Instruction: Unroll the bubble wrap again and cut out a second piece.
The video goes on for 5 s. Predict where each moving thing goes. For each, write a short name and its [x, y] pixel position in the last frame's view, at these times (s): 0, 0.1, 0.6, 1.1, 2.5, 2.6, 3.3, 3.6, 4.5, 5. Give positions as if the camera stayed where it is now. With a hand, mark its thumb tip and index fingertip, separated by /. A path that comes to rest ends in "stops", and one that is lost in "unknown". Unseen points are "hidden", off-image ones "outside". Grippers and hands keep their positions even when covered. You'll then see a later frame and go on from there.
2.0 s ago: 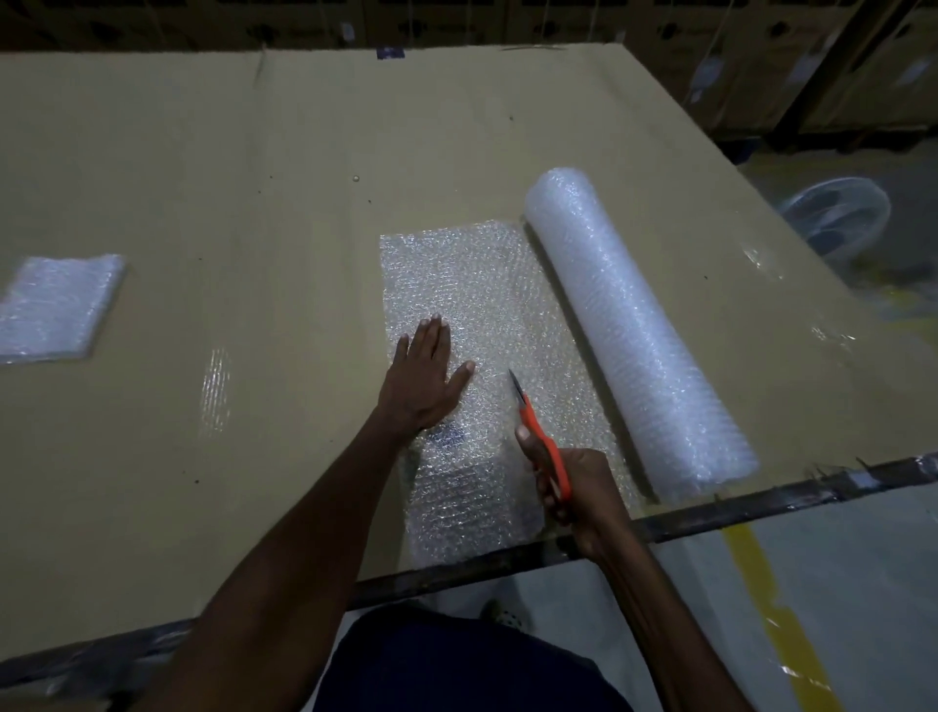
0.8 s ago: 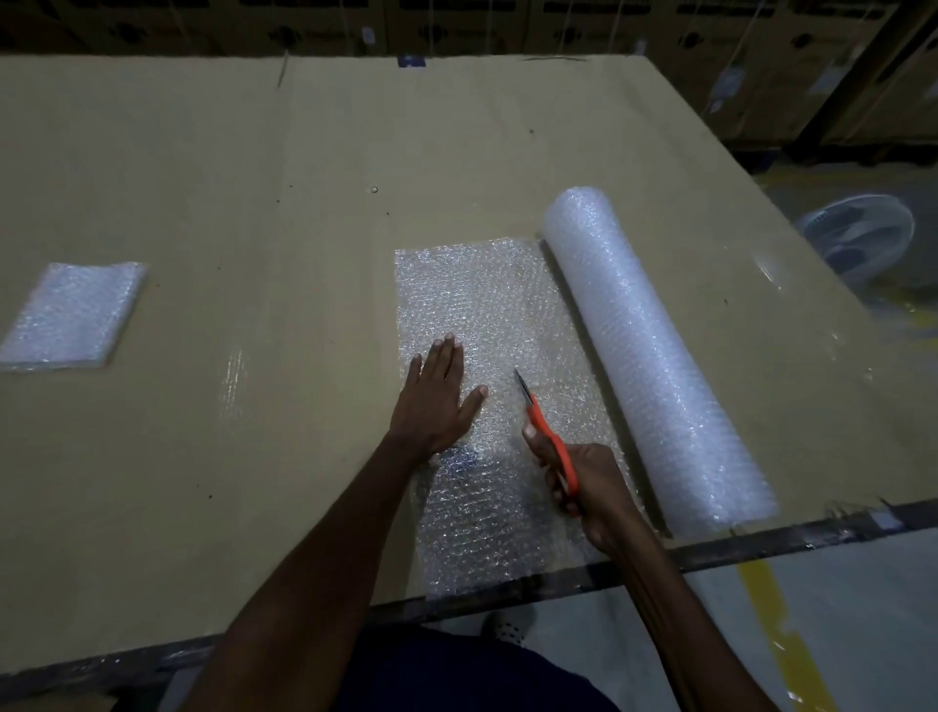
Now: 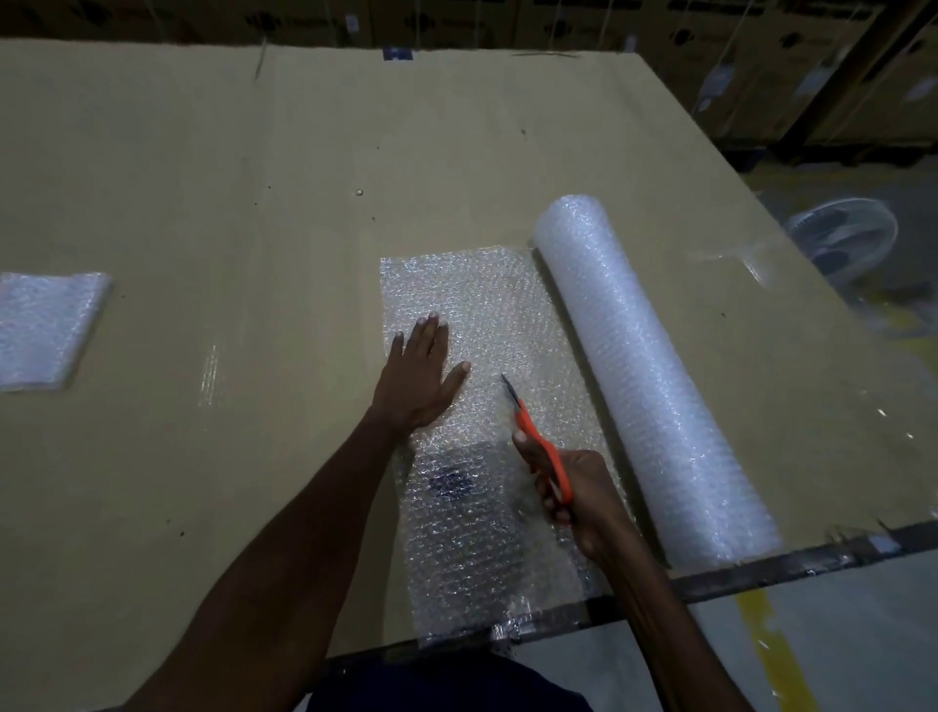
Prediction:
orange-handled scissors: [535, 435] [536, 435] [528, 414] [517, 397] [506, 360] [506, 363] [498, 341] [496, 332] [490, 312] [485, 296]
left hand: [464, 364]/[441, 327] [463, 364]/[441, 325] [463, 365]/[441, 324] [461, 365]/[437, 325] [449, 330]/[426, 297] [448, 329]/[425, 296] [448, 331]/[425, 295] [448, 331]/[425, 296] [444, 312]/[420, 286] [443, 302]/[424, 269]
right hand: [515, 436]/[525, 476] [517, 433]/[520, 469] [510, 412]/[516, 450] [499, 395]/[512, 434] [490, 361]/[497, 396] [491, 366]/[499, 403] [481, 341]/[492, 380] [480, 331]/[490, 370] [478, 314]/[484, 350] [469, 299]/[476, 338]

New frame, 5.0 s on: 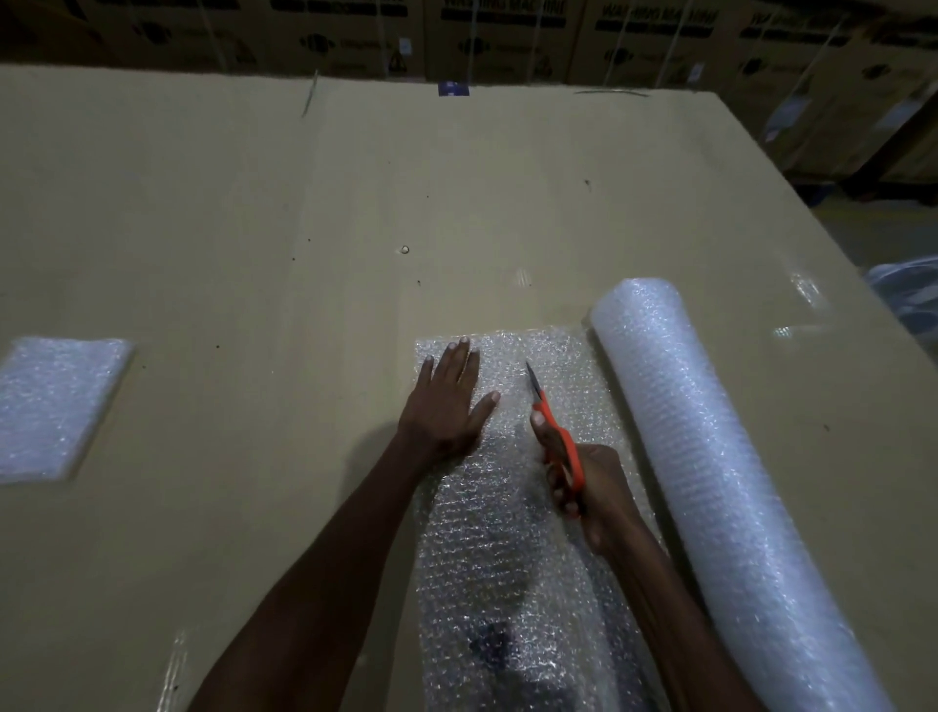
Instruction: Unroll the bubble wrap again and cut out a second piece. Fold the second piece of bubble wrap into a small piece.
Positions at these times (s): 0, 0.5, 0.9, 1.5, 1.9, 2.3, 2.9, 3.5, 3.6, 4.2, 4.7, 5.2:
orange-handled scissors: [554, 423] [550, 413] [546, 400] [541, 394] [539, 387] [535, 383] [540, 428] [546, 444] stops
cut piece of bubble wrap: [484, 539] [484, 539] [484, 539] [484, 539] [484, 539] [484, 539] [466, 529] [434, 538] [422, 533] [358, 482] [335, 454] [322, 464]
left hand: [493, 393]/[473, 349] [492, 394]/[471, 349] [490, 395]/[470, 349] [488, 398]/[466, 355] [487, 401]/[466, 357] [481, 403]/[461, 364] [458, 452]/[440, 425] [435, 553]/[414, 499] [414, 554]/[402, 487] [330, 618]/[323, 567] [251, 592]/[264, 532] [180, 680]/[212, 596]
right hand: [532, 417]/[536, 459] [529, 408]/[535, 448] [526, 394]/[532, 435] [522, 389]/[530, 429] [521, 382]/[525, 419] [508, 381]/[524, 416] [544, 456]/[557, 466] [468, 575]/[480, 542] [433, 601]/[452, 549] [349, 589]/[371, 515] [274, 625]/[319, 566] [200, 683]/[280, 573]

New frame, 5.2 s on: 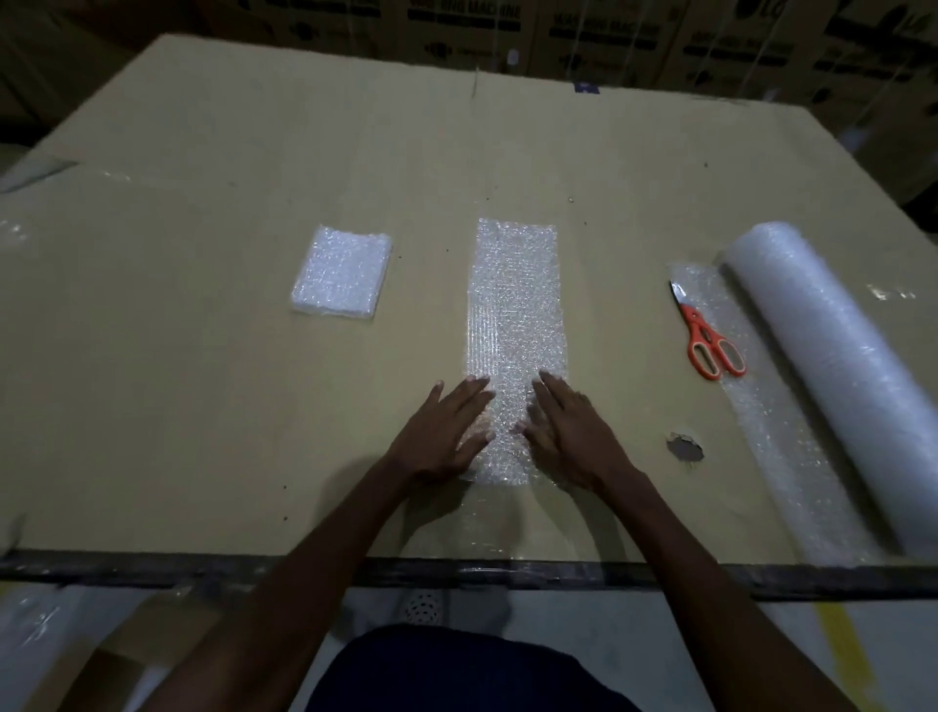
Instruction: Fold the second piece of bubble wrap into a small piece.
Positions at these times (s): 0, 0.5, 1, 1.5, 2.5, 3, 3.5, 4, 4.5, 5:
cut piece of bubble wrap: [514, 346] [534, 365] [554, 372] [524, 299] [519, 292] [525, 282] [526, 285] [531, 308] [525, 288] [519, 289]
left hand: [489, 429]/[490, 392] [483, 470]/[480, 464] [505, 418]/[495, 409] [483, 285]/[464, 263] [505, 313]/[488, 300] [504, 334]/[493, 317] [493, 346]/[494, 348] [501, 350]/[501, 354] [488, 294]/[484, 272] [493, 306]/[496, 290]
right hand: [520, 419]/[536, 383] [537, 497]/[552, 478] [579, 432]/[581, 423] [560, 275]/[561, 276] [524, 284]/[532, 267] [546, 318]/[543, 308] [543, 350]/[541, 349] [566, 350]/[560, 342] [546, 286]/[545, 278] [545, 278]/[551, 258]

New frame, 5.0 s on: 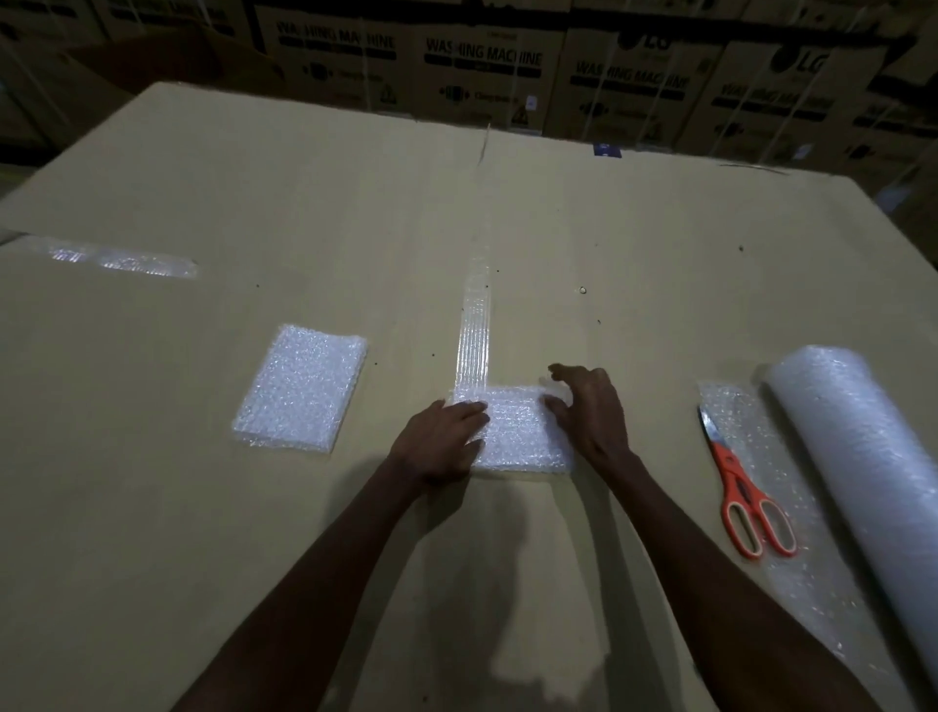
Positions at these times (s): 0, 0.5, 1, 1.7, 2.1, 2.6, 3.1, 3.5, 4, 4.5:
cut piece of bubble wrap: [511, 429] [512, 443] [518, 446] [525, 420] [482, 434] [319, 372] [294, 378] [289, 376] [293, 381] [276, 382]
left hand: [481, 439]/[486, 414] [484, 441]/[486, 429] [507, 465]/[491, 442] [504, 423]/[489, 408] [444, 436]/[428, 428] [287, 371]/[271, 357] [274, 373]/[264, 368] [267, 373]/[270, 345] [263, 390]/[295, 359] [277, 391]/[296, 355]
right hand: [547, 400]/[555, 375] [547, 474]/[531, 463] [553, 450]/[568, 446] [551, 429]/[551, 403] [517, 442]/[524, 416] [357, 389]/[372, 381] [326, 389]/[341, 383] [309, 399]/[341, 364] [305, 409]/[339, 371] [325, 412]/[360, 368]

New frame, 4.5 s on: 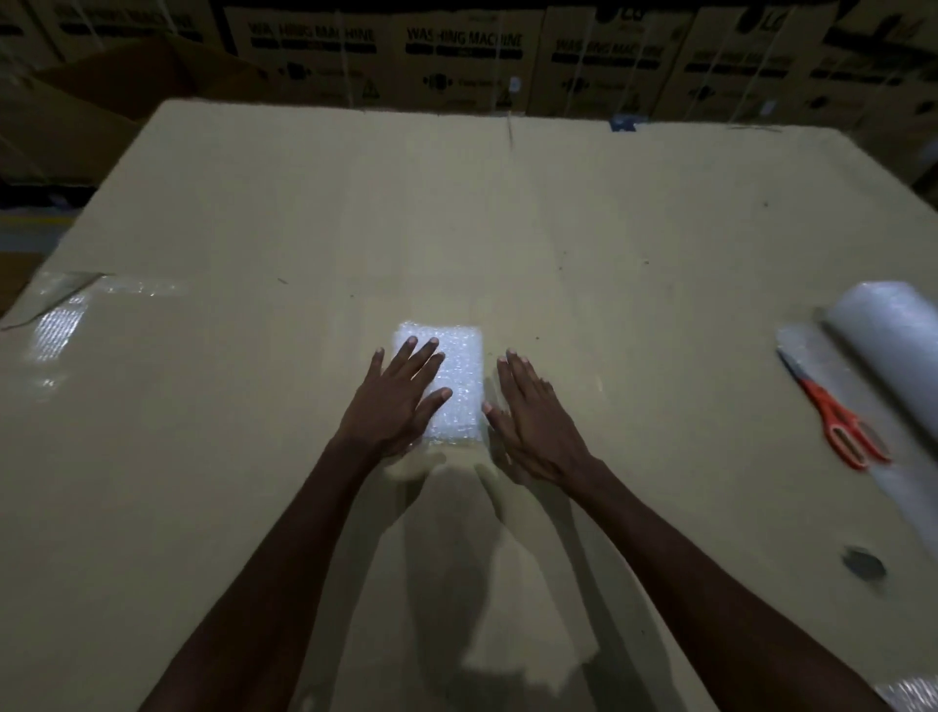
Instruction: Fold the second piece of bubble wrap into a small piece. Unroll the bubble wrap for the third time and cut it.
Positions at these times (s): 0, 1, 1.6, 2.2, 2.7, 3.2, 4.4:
orange-handled scissors: [834, 415] [834, 415] [831, 409] [801, 420] [816, 425] [816, 425] [774, 416]
roll of bubble wrap: [898, 348] outside outside outside outside outside outside
left hand: [445, 388]/[437, 354] [931, 521]/[887, 463] outside/[887, 451] [888, 509]/[827, 448] [896, 519]/[843, 454] [911, 524]/[835, 456] [753, 493]/[681, 440]
right hand: [489, 401]/[505, 357] outside outside outside outside outside [759, 433]/[774, 433]

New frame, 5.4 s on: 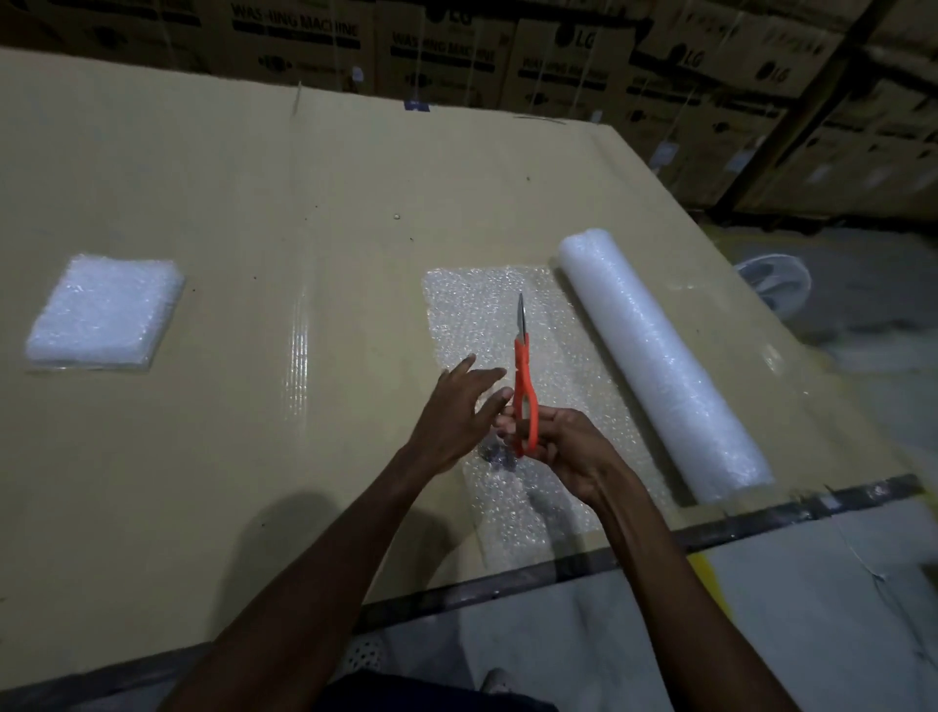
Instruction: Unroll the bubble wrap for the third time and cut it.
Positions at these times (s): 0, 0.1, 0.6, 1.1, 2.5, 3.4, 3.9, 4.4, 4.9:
orange-handled scissors: [523, 380] [550, 395] [716, 538] [744, 644] [697, 617] [703, 621] [696, 599] [689, 585] [681, 570]
left hand: [506, 390]/[502, 376] [518, 413]/[508, 393] [565, 500]/[528, 452] [561, 481]/[526, 438] stops
right hand: [510, 431]/[500, 420] [533, 448]/[524, 435] [723, 527]/[669, 521] [733, 621]/[709, 675] [680, 613]/[671, 642] [690, 618]/[675, 653] [685, 599]/[665, 628] [663, 581]/[664, 614] [653, 565]/[657, 600]

